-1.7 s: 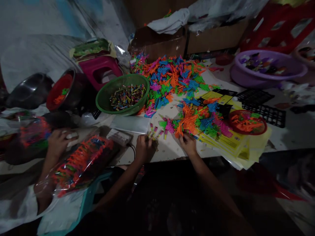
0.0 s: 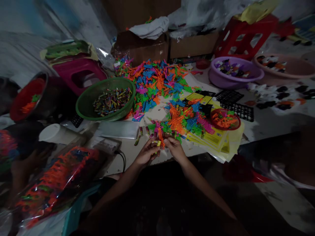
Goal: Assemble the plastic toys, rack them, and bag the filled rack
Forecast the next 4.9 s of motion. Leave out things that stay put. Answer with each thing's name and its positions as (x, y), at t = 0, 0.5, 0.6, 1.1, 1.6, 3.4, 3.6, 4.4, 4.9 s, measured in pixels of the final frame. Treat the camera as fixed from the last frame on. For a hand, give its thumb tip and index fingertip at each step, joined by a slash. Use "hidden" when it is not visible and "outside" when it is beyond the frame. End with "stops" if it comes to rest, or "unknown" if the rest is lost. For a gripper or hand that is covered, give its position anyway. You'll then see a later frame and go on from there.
orange plastic toy: (161, 139) (169, 135) (169, 135) (172, 135) (172, 129) hidden hidden hidden hidden
handful of small metallic toy parts: (156, 145) (157, 145) (157, 144) (158, 144) (149, 140) hidden (147, 133) (151, 136) (152, 137)
blue plastic toy: hidden hidden hidden hidden hidden (146, 124) (149, 127) (167, 126) (165, 129)
left hand: (161, 147)/(160, 141) (163, 144)/(163, 139) (164, 144)/(164, 139) (164, 143)/(164, 139) (155, 135)/(154, 131) unknown
right hand: (163, 141)/(163, 144) (169, 133)/(169, 133) (167, 134)/(166, 133) (168, 136)/(165, 134) (169, 128)/(168, 128) (149, 126)/(147, 124) (150, 136)/(147, 136) (165, 127)/(162, 129) (162, 129)/(158, 131)

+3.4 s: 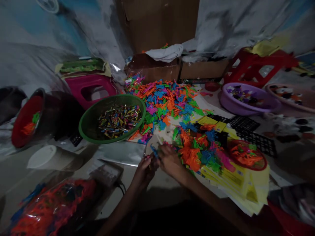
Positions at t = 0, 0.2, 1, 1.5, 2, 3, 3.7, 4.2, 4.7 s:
handful of small metallic toy parts: hidden (156, 165) (163, 175) (164, 175) (157, 168) (157, 169) (150, 166) (161, 174) (162, 176)
blue plastic toy: (155, 151) (159, 157) (183, 163) (180, 166) (181, 157) hidden hidden hidden hidden
green plastic toy: hidden hidden hidden hidden hidden hidden hidden (171, 169) (181, 169)
right hand: (159, 155)/(157, 151) (161, 171)/(157, 170) (181, 165)/(176, 166) (177, 167)/(172, 167) (183, 150)/(179, 152) unknown

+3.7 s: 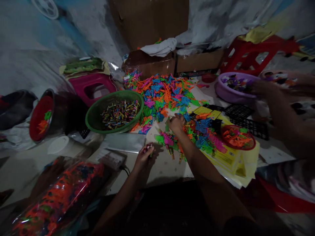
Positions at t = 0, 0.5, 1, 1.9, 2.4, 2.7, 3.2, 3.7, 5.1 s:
handful of small metallic toy parts: (149, 150) (158, 154) (158, 156) (160, 155) (150, 138) (148, 141) (143, 147) (162, 166) hidden
green plastic toy: hidden (166, 150) (174, 149) (173, 149) hidden hidden hidden hidden hidden
pink plastic toy: hidden hidden hidden hidden hidden hidden (151, 134) (166, 155) (181, 138)
left hand: (155, 146)/(153, 144) (165, 150)/(164, 146) (161, 146)/(161, 142) (169, 157)/(168, 146) (156, 138)/(155, 136) (145, 130)/(144, 127) (148, 138)/(146, 141) (168, 155)/(169, 158) (153, 148)/(152, 146)
right hand: (168, 122)/(169, 122) (166, 150)/(165, 145) (175, 140)/(178, 137) (175, 139)/(179, 137) (179, 131)/(186, 125) (168, 143)/(170, 134) (168, 133)/(167, 129) (166, 152)/(167, 150) (169, 145)/(167, 141)

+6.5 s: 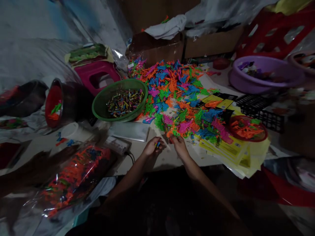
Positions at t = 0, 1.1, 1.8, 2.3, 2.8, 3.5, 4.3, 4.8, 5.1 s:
blue and pink plastic toys: hidden hidden hidden (163, 139) (179, 139) (176, 140) (186, 132) hidden hidden
left hand: (160, 137)/(162, 139) (162, 140)/(164, 135) (152, 124)/(148, 120) (164, 141)/(162, 142) (161, 142)/(159, 136) (169, 146)/(168, 140) (172, 145)/(170, 134) (169, 143)/(165, 133) (168, 143)/(165, 135)
right hand: (170, 134)/(170, 139) (170, 134)/(167, 134) (165, 143)/(164, 140) (167, 143)/(164, 138) (177, 135)/(176, 136) (173, 137)/(174, 142) (186, 127)/(188, 129) (227, 98)/(231, 100) (213, 98)/(220, 99)

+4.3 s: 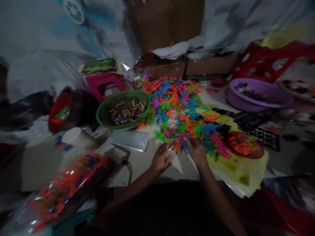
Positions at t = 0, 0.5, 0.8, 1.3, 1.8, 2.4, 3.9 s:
yellow printed card: (213, 115) (210, 115) (211, 116) (218, 105) (215, 118) stops
black plastic rack: hidden hidden hidden hidden (163, 159) (163, 158) (163, 172)
orange plastic toy: hidden hidden hidden hidden hidden (179, 178) (175, 160)
right hand: (185, 139)/(187, 141) (224, 114)/(227, 116) (211, 113)/(218, 115) (231, 97)/(237, 96) (162, 164)/(158, 157) (186, 177)/(183, 172) (172, 164)/(170, 160)

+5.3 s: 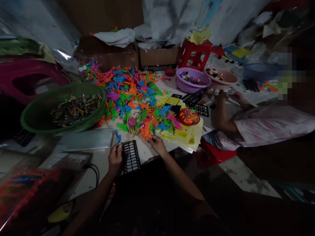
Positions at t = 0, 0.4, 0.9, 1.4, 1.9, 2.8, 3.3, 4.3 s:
orange plastic toy: (147, 134) (145, 137) (151, 137) (138, 136) (142, 136) (144, 133) (136, 135) (136, 134)
blue and pink plastic toys: hidden (114, 134) (106, 137) (108, 143) (101, 147) stops
right hand: (146, 138)/(146, 141) (146, 141)/(146, 141) (147, 140)/(147, 139) (134, 140)/(136, 140) (139, 140)/(140, 139) (139, 136)/(141, 137) (134, 138)/(137, 139) (134, 139)/(136, 140)

